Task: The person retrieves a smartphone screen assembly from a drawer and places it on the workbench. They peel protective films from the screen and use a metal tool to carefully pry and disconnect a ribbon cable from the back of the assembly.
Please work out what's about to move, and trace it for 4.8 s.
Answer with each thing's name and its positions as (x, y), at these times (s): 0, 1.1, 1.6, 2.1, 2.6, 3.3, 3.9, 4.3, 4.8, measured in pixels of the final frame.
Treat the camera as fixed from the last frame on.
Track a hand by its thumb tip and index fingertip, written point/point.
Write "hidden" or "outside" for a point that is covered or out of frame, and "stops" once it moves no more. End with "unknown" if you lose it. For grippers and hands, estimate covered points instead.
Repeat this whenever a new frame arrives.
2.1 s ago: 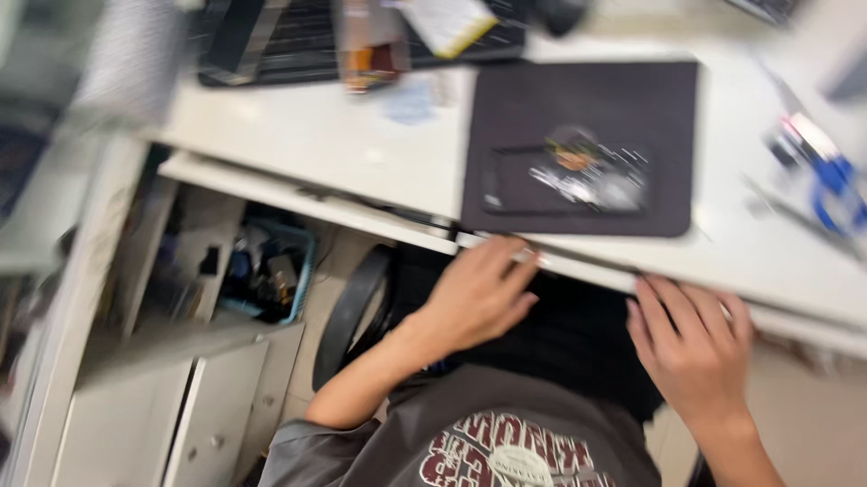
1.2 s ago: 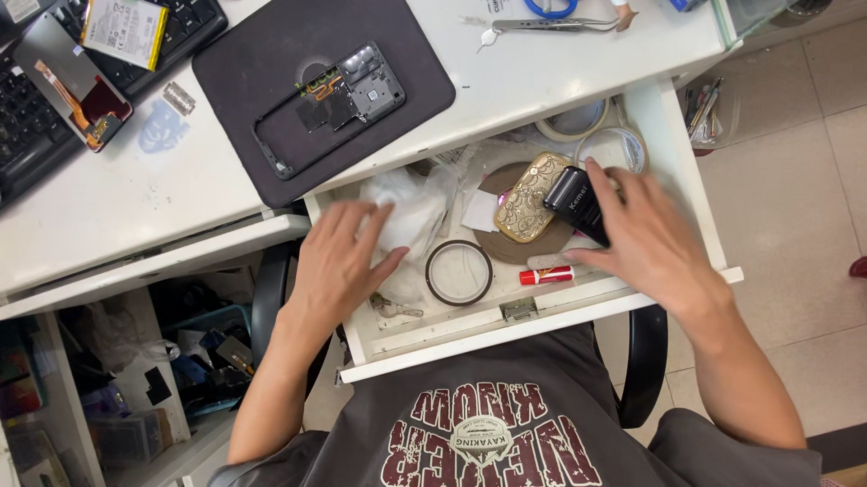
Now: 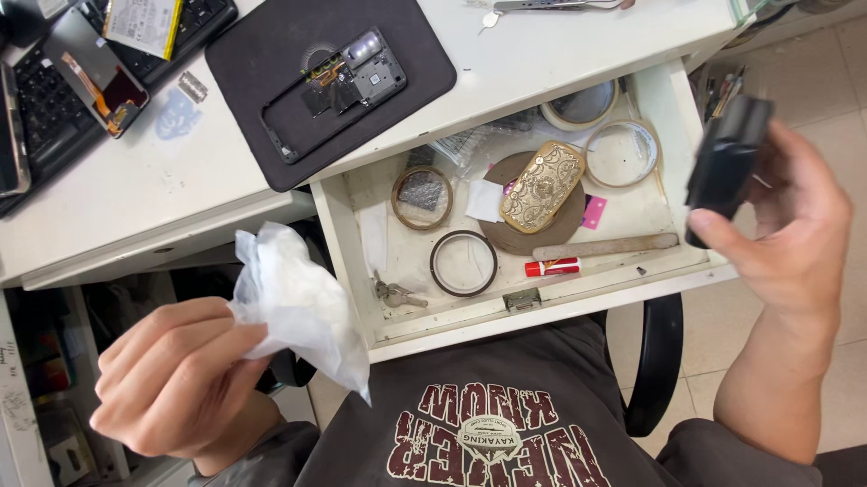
white desk drawer: (512, 216) (548, 156) (497, 168) (509, 169) stops
black electric shaver: (726, 165) (649, 102) hidden hidden hidden hidden hidden hidden hidden
white plastic bag: (301, 304) (523, 146) hidden hidden hidden hidden hidden hidden hidden
silver Carbon glue tube: hidden hidden hidden hidden hidden hidden hidden (836, 190) outside
left hand: (292, 312)/(261, 308) (445, 229)/(456, 170) (419, 171)/(411, 122) (668, 259)/(658, 158) (830, 263)/outside (756, 330)/(801, 288) (701, 280)/(737, 237) (421, 147)/(417, 76) (339, 146)/(296, 57)
right hand: (696, 214)/(756, 119) (552, 179)/(568, 157) (508, 223)/(519, 218) (698, 297)/(728, 147) (635, 347)/(741, 309) (606, 25)/(616, 22) (740, 32)/(747, 23) (834, 209)/(853, 157) outside

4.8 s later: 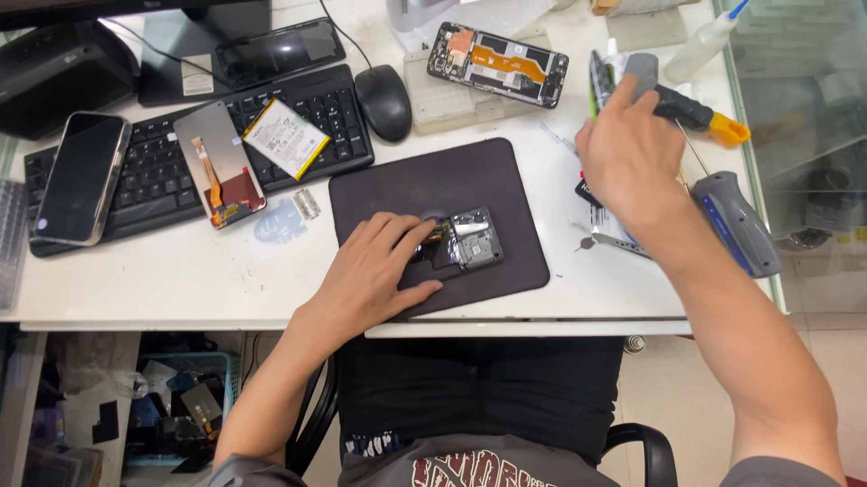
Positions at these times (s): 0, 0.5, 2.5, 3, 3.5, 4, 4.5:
green and black glue tube: (599, 84) (543, 139) stops
silver Carbon glue tube: (614, 74) (582, 128) stops
phone screen assembly with orange ribbon cable: (219, 164) (219, 164) (219, 164) (219, 164) (180, 233) (331, 298) (407, 316)
clear protective film with barcode sticker: hidden hidden hidden hidden hidden (326, 296) (410, 310)
left hand: (434, 288)/(427, 221) (437, 306)/(424, 222) (399, 365)/(374, 320) (243, 272)/(144, 262) (229, 262)/(127, 233) (255, 351)/(339, 282) (346, 350)/(418, 287)
right hand: (583, 123)/(633, 84) (675, 123)/(683, 96) (667, 228)/(674, 218) unknown

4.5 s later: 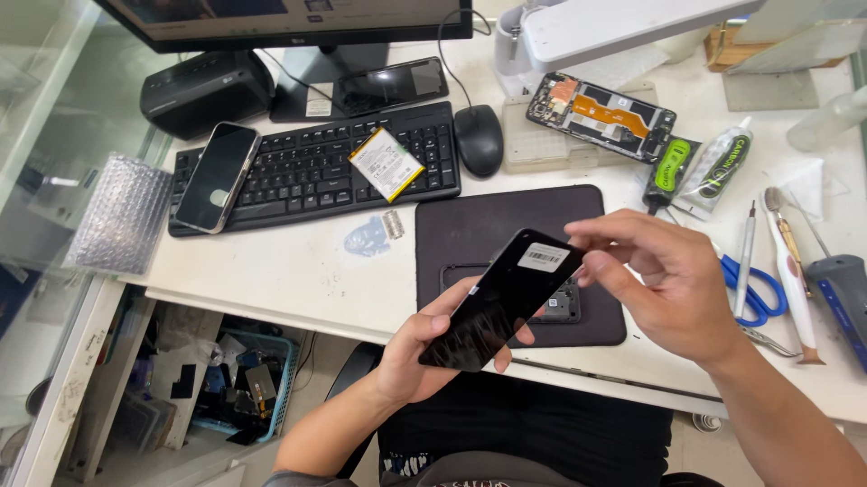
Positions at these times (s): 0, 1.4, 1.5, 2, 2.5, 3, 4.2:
phone screen assembly with orange ribbon cable: (501, 300) (497, 288) (497, 288) (507, 276) (514, 279) (545, 326) (544, 315)
clear protective film with barcode sticker: (507, 295) (501, 282) (502, 282) (520, 273) (535, 286) hidden hidden
left hand: (443, 313)/(513, 278) (453, 304)/(503, 269) (456, 306)/(500, 268) (470, 317)/(493, 263) (479, 333)/(481, 261) (510, 393)/(482, 283) (501, 380)/(480, 267)
right hand: (590, 256)/(573, 227) (560, 267)/(564, 240) (558, 270)/(563, 241) (562, 281)/(564, 230) (572, 296)/(581, 238) (601, 315)/(611, 306) (617, 341)/(628, 316)

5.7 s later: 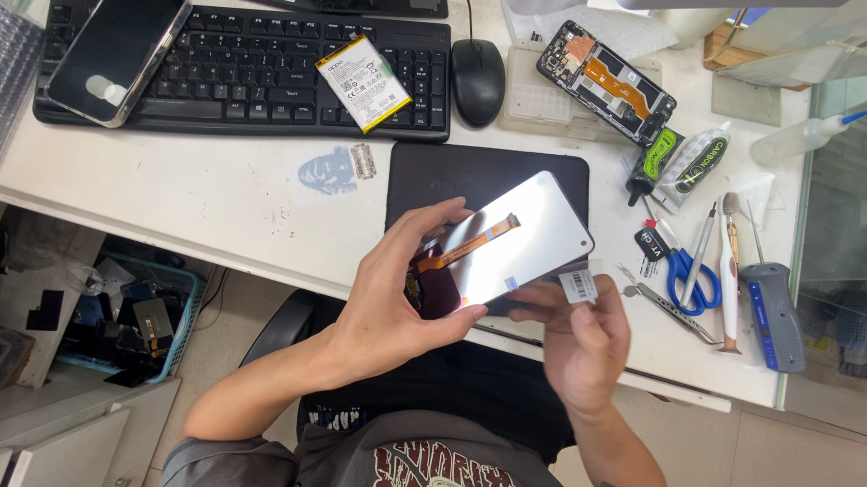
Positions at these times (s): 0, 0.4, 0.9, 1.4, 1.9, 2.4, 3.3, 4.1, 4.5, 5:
phone screen assembly with orange ribbon cable: (501, 248) (496, 244) (496, 246) (494, 248) (493, 249) (493, 252) (469, 264) (453, 287) (453, 290) (436, 291)
clear protective film with barcode sticker: (539, 308) (535, 308) (538, 316) (539, 320) (538, 322) (537, 325) (558, 287) (550, 293) (547, 292) (569, 292)
left hand: (478, 316)/(460, 201) (476, 309)/(455, 201) (476, 312)/(454, 203) (476, 313)/(453, 203) (475, 314)/(451, 200) (475, 316)/(454, 207) (464, 305)/(445, 227) (456, 293)/(440, 264) (452, 294)/(437, 263) (437, 298)/(421, 262)
right hand: (579, 307)/(568, 282) (523, 300)/(522, 280) (529, 308)/(525, 298) (532, 314)/(526, 303) (534, 320)/(527, 307) (539, 323)/(530, 311) (505, 302)/(503, 291) (498, 306)/(494, 300) (496, 307)/(492, 301) (519, 304)/(515, 298)

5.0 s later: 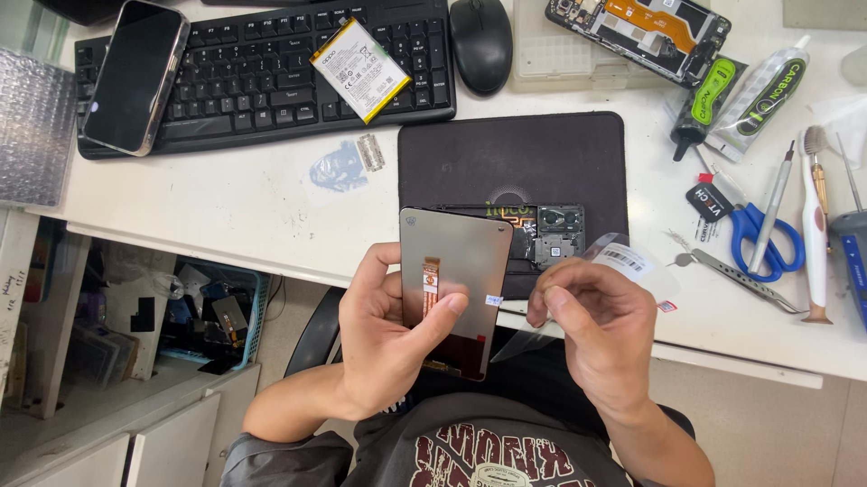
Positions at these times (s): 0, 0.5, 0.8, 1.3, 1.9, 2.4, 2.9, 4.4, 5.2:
phone screen assembly with orange ribbon cable: (454, 291) (463, 304) (442, 329) (465, 301) (466, 297) (464, 300) (463, 301) (453, 313) (463, 309)
clear protective film with barcode sticker: (596, 291) (618, 278) (721, 224) (721, 215) stops
left hand: (455, 298)/(436, 261) (454, 302)/(455, 267) (433, 294)/(461, 287) (467, 291)/(468, 268) (474, 303)/(461, 280) (474, 308)/(456, 288) (475, 310)/(455, 291) (472, 325)/(444, 281) (475, 320)/(460, 293)
right hand: (552, 295)/(547, 288) (588, 277)/(607, 229) (677, 230)/(733, 188) (638, 292)/(657, 275) (507, 330)/(526, 311) (504, 334)/(521, 315) (505, 336)/(518, 318) (508, 337)/(521, 321) (522, 336)/(527, 318)

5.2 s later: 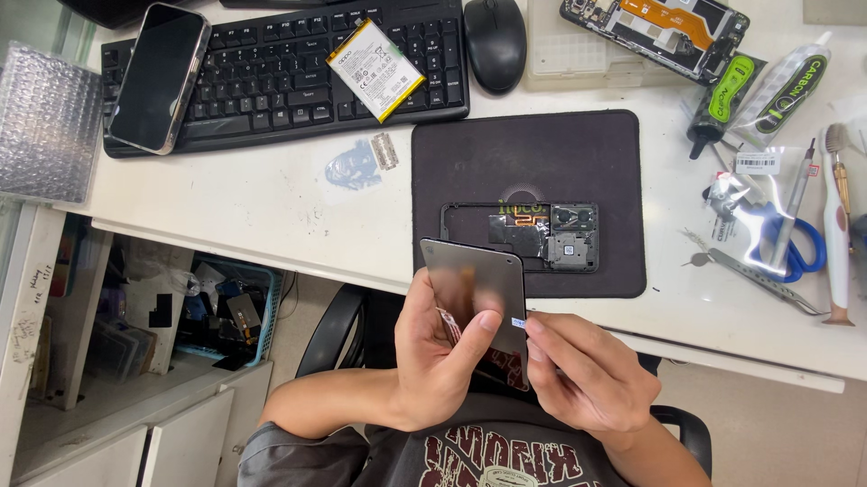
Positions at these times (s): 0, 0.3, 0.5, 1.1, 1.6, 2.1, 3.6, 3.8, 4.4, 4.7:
phone screen assembly with orange ribbon cable: (477, 304) (481, 306) (482, 301) (436, 311) (450, 297) (435, 293) (455, 287) (460, 283) (470, 297) (442, 294)
left hand: (490, 316)/(474, 289) (490, 305)/(481, 280) (486, 292)/(493, 258) (396, 292)/(513, 276) (420, 297)/(514, 271) (454, 300)/(444, 245) (473, 294)/(456, 271) (481, 292)/(466, 276) (489, 292)/(486, 258) (461, 290)/(456, 257)
right hand: (537, 333)/(542, 315) (530, 337)/(532, 311) (527, 333)/(523, 306) (524, 340)/(518, 320) (452, 368)/(423, 338) (491, 333)/(491, 311) (520, 312)/(513, 296) (631, 276)/(628, 262) (781, 243)/(787, 227) (714, 271)/(724, 244)

